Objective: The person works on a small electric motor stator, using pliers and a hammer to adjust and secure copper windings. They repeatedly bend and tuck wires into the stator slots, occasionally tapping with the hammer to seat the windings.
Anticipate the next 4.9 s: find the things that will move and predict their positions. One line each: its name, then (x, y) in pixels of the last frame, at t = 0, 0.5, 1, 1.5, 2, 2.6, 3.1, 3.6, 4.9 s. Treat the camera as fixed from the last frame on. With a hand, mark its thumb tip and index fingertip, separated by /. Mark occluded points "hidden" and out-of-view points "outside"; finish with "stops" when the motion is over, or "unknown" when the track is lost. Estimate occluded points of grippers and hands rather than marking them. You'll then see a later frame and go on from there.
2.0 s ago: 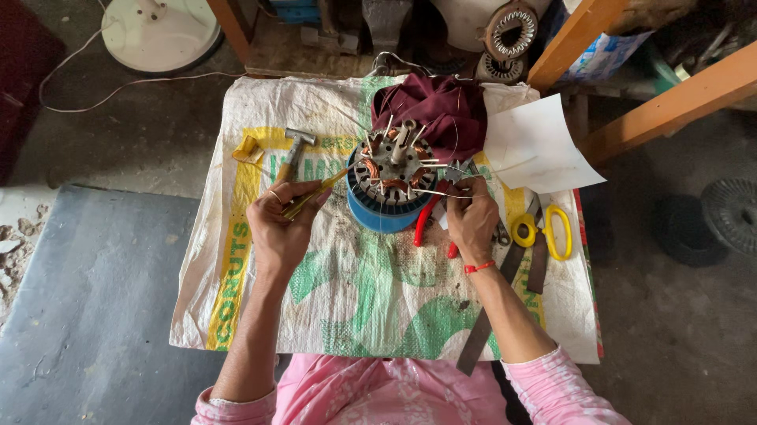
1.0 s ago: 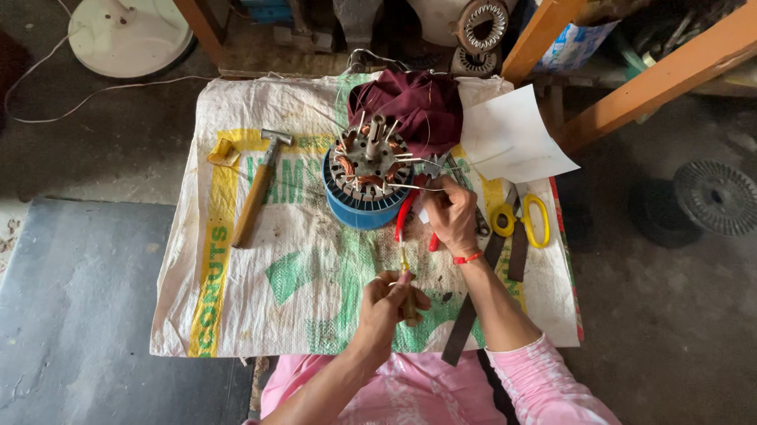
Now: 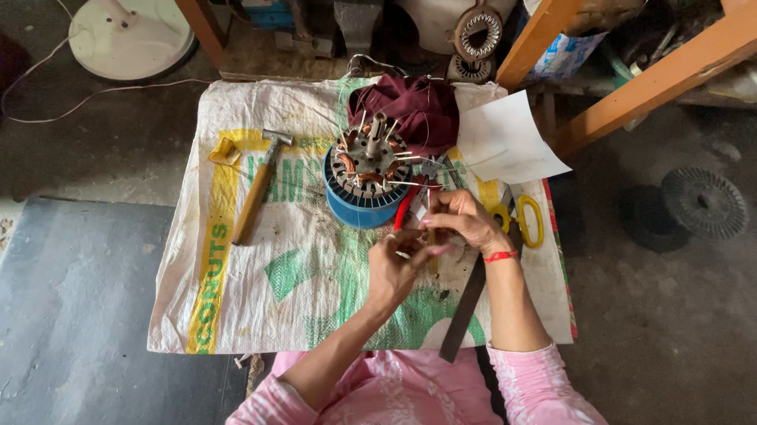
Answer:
yellow-handled screwdriver: (432, 230) (453, 192) (441, 188) (446, 182) (445, 190) (439, 155) (440, 158) (442, 158) (436, 194)
left hand: (434, 249)/(421, 243) (386, 224)/(363, 166) (384, 208)/(360, 170) (384, 208)/(362, 169) (386, 211)/(359, 168) (392, 201)/(360, 171) (390, 194)/(352, 178) (365, 207)/(362, 171) (376, 202)/(366, 159)
right hand: (427, 219)/(429, 220) (452, 203)/(449, 186) (439, 194)/(439, 179) (445, 185)/(448, 174) (449, 195)/(452, 187) (442, 165)/(442, 153) (438, 169)/(444, 155) (439, 164)/(449, 151) (435, 197)/(438, 187)

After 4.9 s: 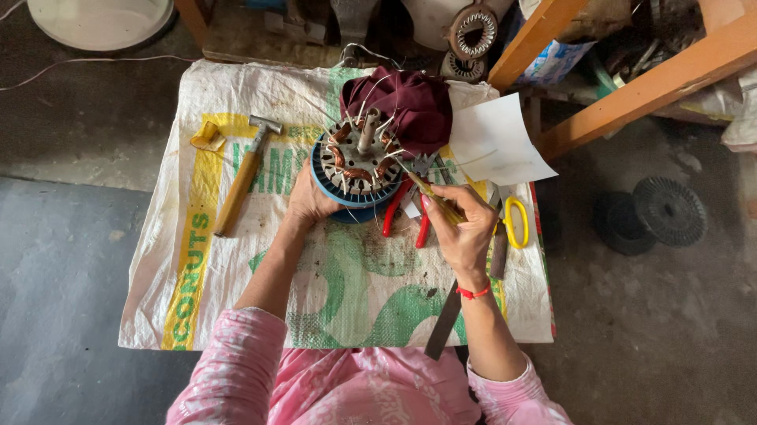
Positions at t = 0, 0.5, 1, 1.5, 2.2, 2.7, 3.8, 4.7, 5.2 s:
yellow-handled screwdriver: (432, 195) (428, 196) (432, 201) (419, 193) (436, 202) (444, 150) (426, 148) stops
left hand: (366, 199)/(357, 154) (368, 197)/(362, 155) (369, 197)/(357, 153) (368, 203)/(354, 148) (369, 205)/(364, 157) (367, 200)/(359, 157) (359, 177)/(352, 163) (370, 192)/(358, 167) (374, 188)/(353, 166)
right hand: (430, 198)/(433, 188) (426, 200)/(430, 188) (431, 207)/(436, 195) (418, 201)/(427, 195) (439, 213)/(448, 209) (451, 150)/(452, 152) (425, 155)/(430, 156) stops

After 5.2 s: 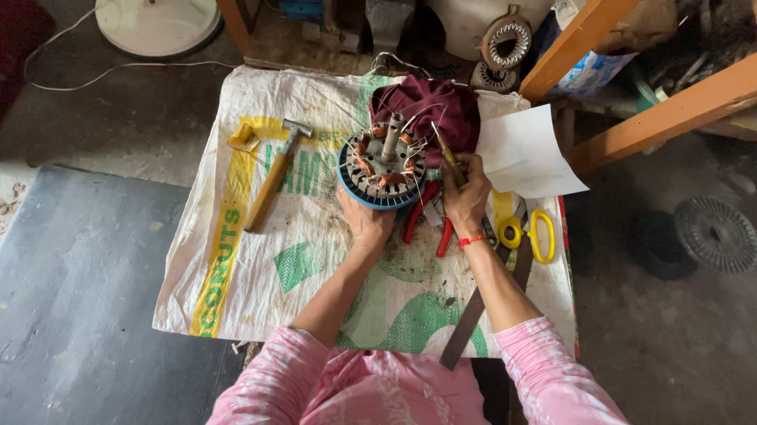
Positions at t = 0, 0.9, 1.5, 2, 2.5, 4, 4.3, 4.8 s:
left hand: (394, 192)/(374, 170) (404, 190)/(362, 169) (399, 188)/(375, 168) (337, 206)/(351, 200) (351, 219)/(355, 218) (399, 193)/(398, 183) (402, 208)/(401, 204) (394, 224)/(397, 218)

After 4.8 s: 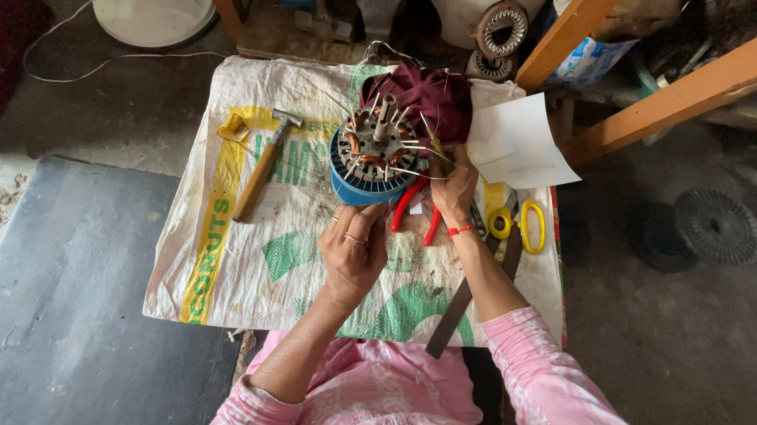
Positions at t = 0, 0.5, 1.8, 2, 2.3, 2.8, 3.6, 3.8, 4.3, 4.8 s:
yellow-handled screwdriver: (436, 144) (433, 147) (441, 160) stops
left hand: (380, 212)/(381, 205) (379, 217)/(381, 209) (376, 215)/(379, 209) (378, 212)/(380, 209) (388, 225)/(382, 213) (364, 215)/(364, 216) (364, 203)/(364, 177) (380, 195)/(386, 169) (393, 176)/(394, 163) (394, 162)/(392, 152)
right hand: (432, 153)/(441, 156) (437, 157)/(447, 151) (453, 183)/(437, 161) (455, 185)/(442, 158) (366, 258)/(363, 187) (477, 210)/(534, 183) (390, 198)/(389, 185) (394, 199)/(393, 187) (414, 171)/(416, 168) (478, 173)/(487, 161)

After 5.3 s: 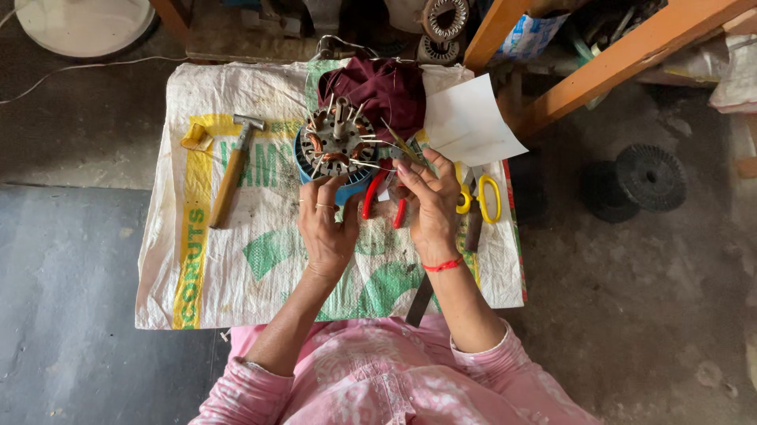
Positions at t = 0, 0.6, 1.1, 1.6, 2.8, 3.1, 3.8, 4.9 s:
left hand: (354, 192)/(344, 175) (366, 169)/(364, 160) (377, 157)/(371, 145) (368, 160)/(363, 127) (369, 165)/(362, 126) (371, 164)/(363, 125) (373, 168)/(365, 125) (379, 175)/(371, 125)
right hand: (406, 170)/(423, 151) (402, 214)/(415, 204) (423, 153)/(429, 143) (384, 162)/(394, 146) (390, 146)/(385, 138) (393, 148)/(385, 143) (389, 148)/(388, 144) (386, 150)/(389, 151)

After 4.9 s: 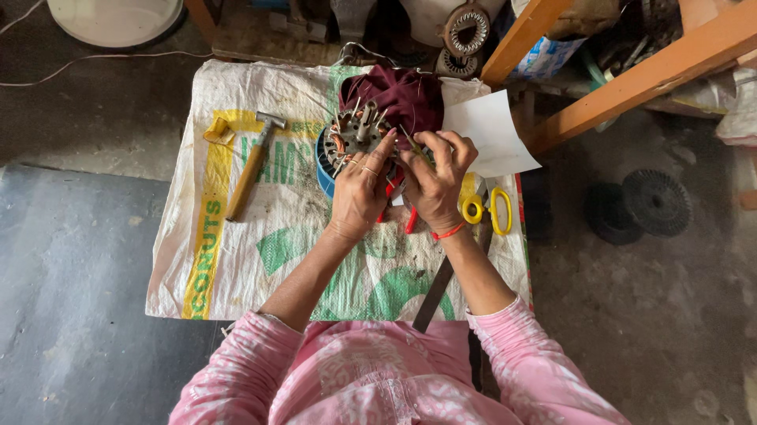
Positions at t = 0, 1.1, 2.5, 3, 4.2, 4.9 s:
left hand: (394, 179)/(391, 130) (397, 165)/(402, 123) (394, 161)/(399, 127) (383, 158)/(400, 142) (387, 156)/(395, 148) (387, 157)/(391, 154)
right hand: (402, 156)/(405, 156) (406, 159)/(407, 154) (409, 162)/(409, 146) (409, 161)/(411, 135) (409, 162)/(409, 158) (409, 151)/(412, 152)

